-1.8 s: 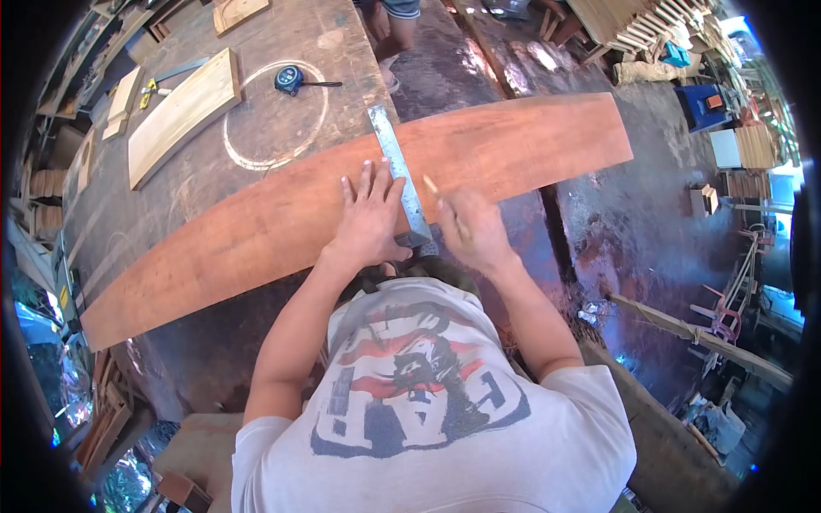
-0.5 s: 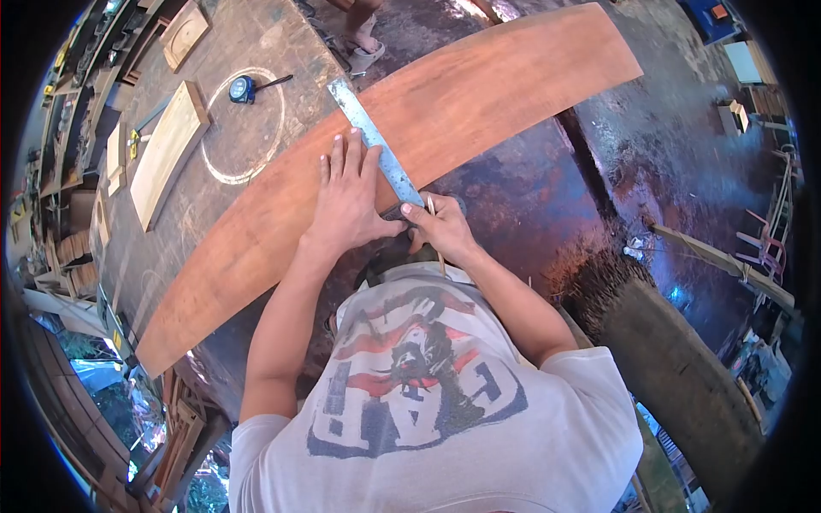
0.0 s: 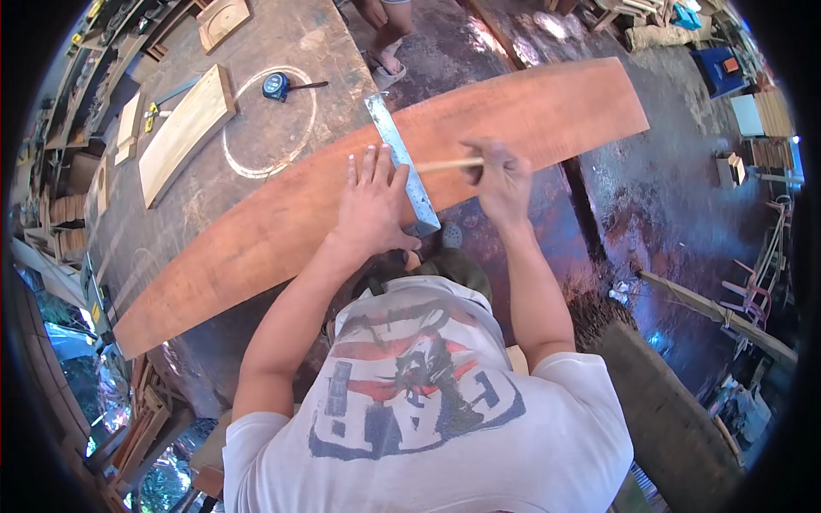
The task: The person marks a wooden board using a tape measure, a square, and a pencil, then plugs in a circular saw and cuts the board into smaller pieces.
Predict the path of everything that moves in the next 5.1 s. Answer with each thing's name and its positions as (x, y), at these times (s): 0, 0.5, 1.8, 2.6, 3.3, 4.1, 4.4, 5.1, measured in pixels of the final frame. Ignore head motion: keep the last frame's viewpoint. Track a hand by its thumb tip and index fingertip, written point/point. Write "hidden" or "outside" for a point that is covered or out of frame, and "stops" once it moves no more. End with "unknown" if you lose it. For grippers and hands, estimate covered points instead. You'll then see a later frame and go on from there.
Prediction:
metal try square: (403, 164) (400, 163) (528, 122) (533, 117) (535, 114) stops
wooden pencil: (452, 164) (434, 176) (577, 216) (621, 135) (642, 178) (576, 177) stops
left hand: (411, 241)/(401, 164) (409, 241)/(399, 166) (537, 197)/(528, 127) (540, 191)/(530, 122) (540, 187)/(531, 121) (549, 183)/(542, 115) stops
right hand: (483, 140)/(462, 149) (438, 178)/(453, 185) (547, 182)/(539, 191) (623, 127)/(611, 133) (623, 160)/(620, 157) (559, 167)/(547, 177) stops

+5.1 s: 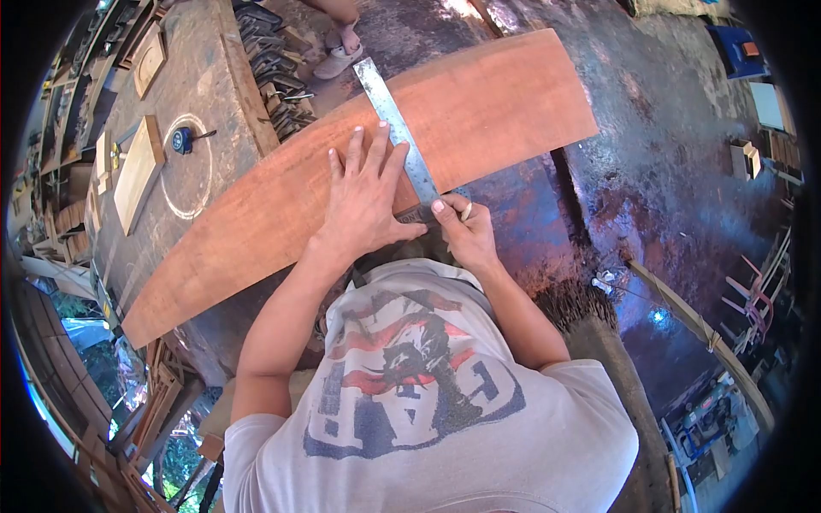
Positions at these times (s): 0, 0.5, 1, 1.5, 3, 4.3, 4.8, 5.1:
metal try square: (398, 135) (401, 137) (398, 136) (402, 139) (168, 181) stops
wooden pencil: (467, 212) (503, 211) (418, 101) hidden (209, 158) (200, 160) stops
left hand: (415, 228)/(398, 142) (414, 225)/(392, 136) (417, 227)/(390, 133) (421, 226)/(397, 146) (173, 239)/(163, 236) (164, 267)/(158, 274) stops
right hand: (435, 202)/(430, 211) (489, 186)/(473, 203) (404, 94)/(408, 97) (462, 206)/(469, 222) (213, 175)/(199, 158) (233, 161)/(244, 143) stops

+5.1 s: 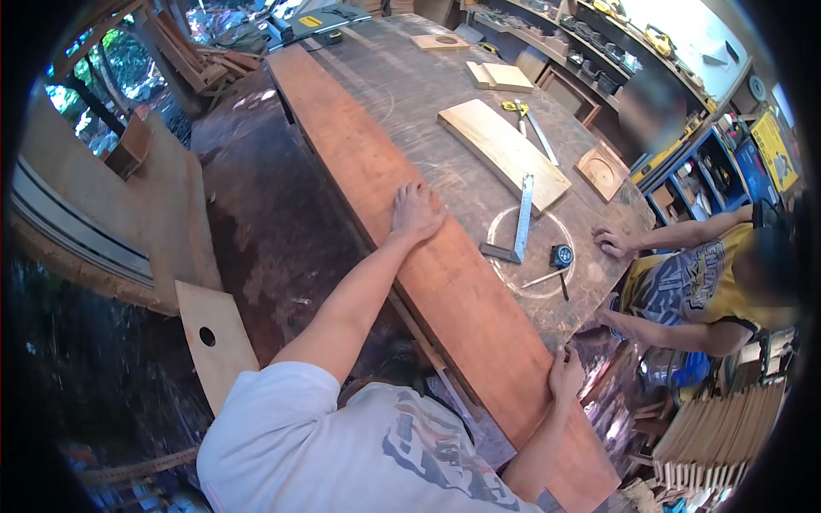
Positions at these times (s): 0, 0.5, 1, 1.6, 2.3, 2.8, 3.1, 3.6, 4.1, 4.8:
right hand: (562, 348)/(567, 347) (560, 349)/(577, 341) (640, 67)/(658, 54) (601, 82)/(616, 50) (503, 285)/(512, 281) (506, 288)/(511, 290) stops

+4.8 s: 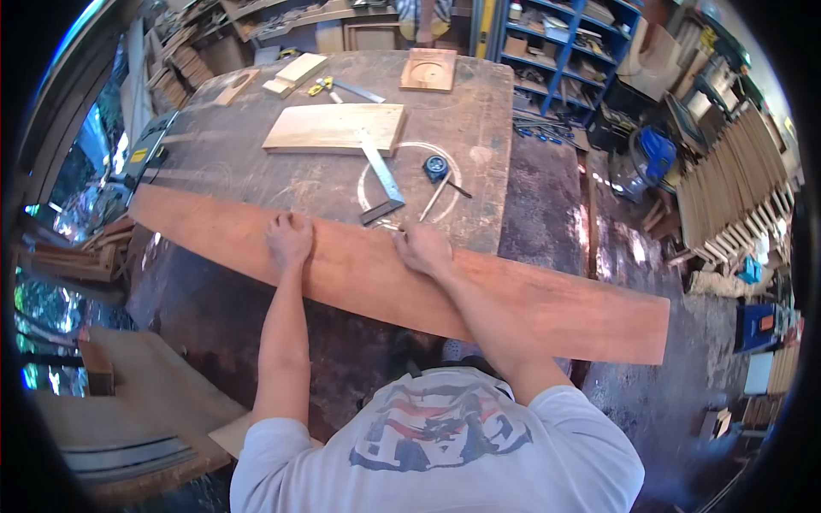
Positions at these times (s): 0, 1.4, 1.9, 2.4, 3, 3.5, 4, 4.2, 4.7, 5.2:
yellow circular saw: hidden hidden outside outside (299, 117) (322, 131) (299, 158) (308, 164) (315, 159) (313, 154)
left hand: (307, 218)/(289, 217) (307, 217)/(288, 216) (304, 219)/(287, 215) (295, 219)/(276, 213) (259, 237)/(244, 224) (272, 238)/(261, 222) (274, 239)/(260, 220) (274, 224)/(257, 203) (285, 163)/(272, 143) (310, 143)/(310, 127)
right hand: (397, 236)/(406, 235) (395, 234)/(400, 233) (393, 231)/(402, 229) (407, 155)/(410, 165) (292, 76)/(328, 66) (329, 94)/(341, 75) (300, 137)/(290, 131) (304, 141)/(293, 135) (340, 167)/(348, 139) (311, 201)/(315, 192)

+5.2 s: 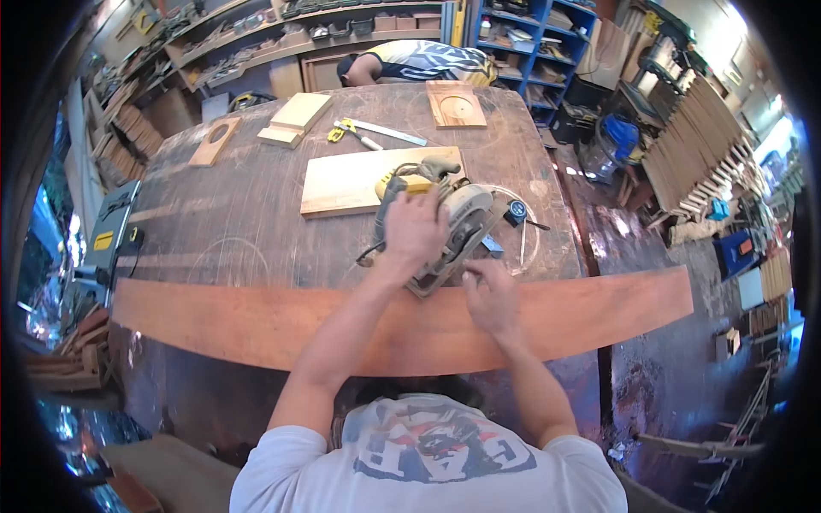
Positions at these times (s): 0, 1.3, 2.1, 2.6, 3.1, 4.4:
yellow circular saw: (443, 221) (422, 224) stops
black power cord with plug: (413, 180) (292, 257) (183, 356) (307, 349) (280, 328) (241, 397)
left hand: (446, 209)/(438, 189) (293, 256)/(328, 270) (182, 359)/(199, 346) (281, 342)/(304, 343) (297, 314)/(313, 303) (219, 372)/(241, 370)
right hand: (467, 277)/(469, 266) (448, 127)/(459, 130) (318, 293)/(307, 278) (480, 151)/(478, 143) (234, 342)/(222, 315) (476, 138)/(477, 137)

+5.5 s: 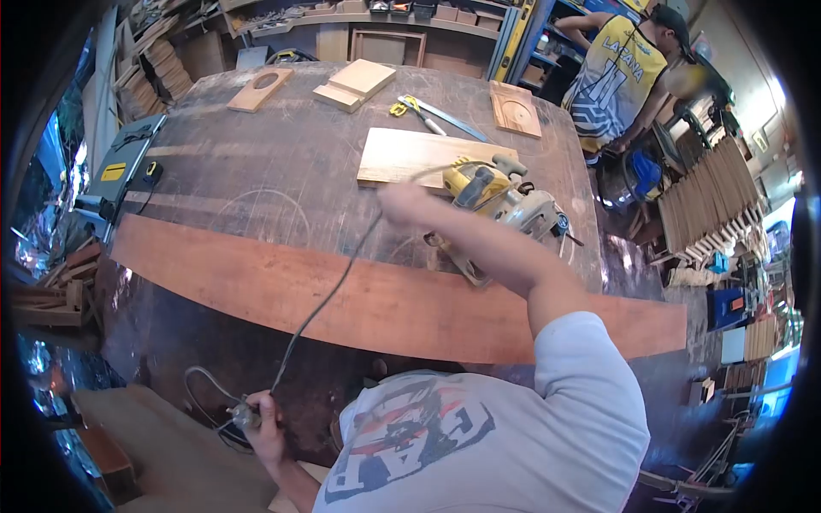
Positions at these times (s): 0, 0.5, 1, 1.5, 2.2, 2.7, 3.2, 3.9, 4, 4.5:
yellow circular saw: (503, 209) (503, 209) (503, 209) (506, 214) (518, 214) (626, 317) (635, 318) (582, 295) (589, 315) (469, 409)
black power cord with plug: (244, 416) (296, 391) (123, 405) (139, 373) (291, 243) (273, 261) (421, 306) (285, 435) (308, 433) (283, 318)
left hand: (264, 398)/(268, 393) (329, 375)/(331, 366) (104, 396)/(107, 385) (143, 339)/(141, 330) (300, 247)/(282, 236) (278, 263)/(264, 249) (423, 321)/(415, 303) (302, 437)/(295, 423) (330, 433)/(317, 415) (230, 384)/(216, 357)
right hand: (394, 211)/(392, 208) (562, 150)/(564, 149) (532, 214)/(535, 204) (457, 185)/(498, 185) (512, 199)/(519, 195) (648, 326)/(648, 309) (637, 328)/(644, 307) (602, 298)/(615, 267) (613, 313)/(640, 283) (285, 342)/(286, 314)

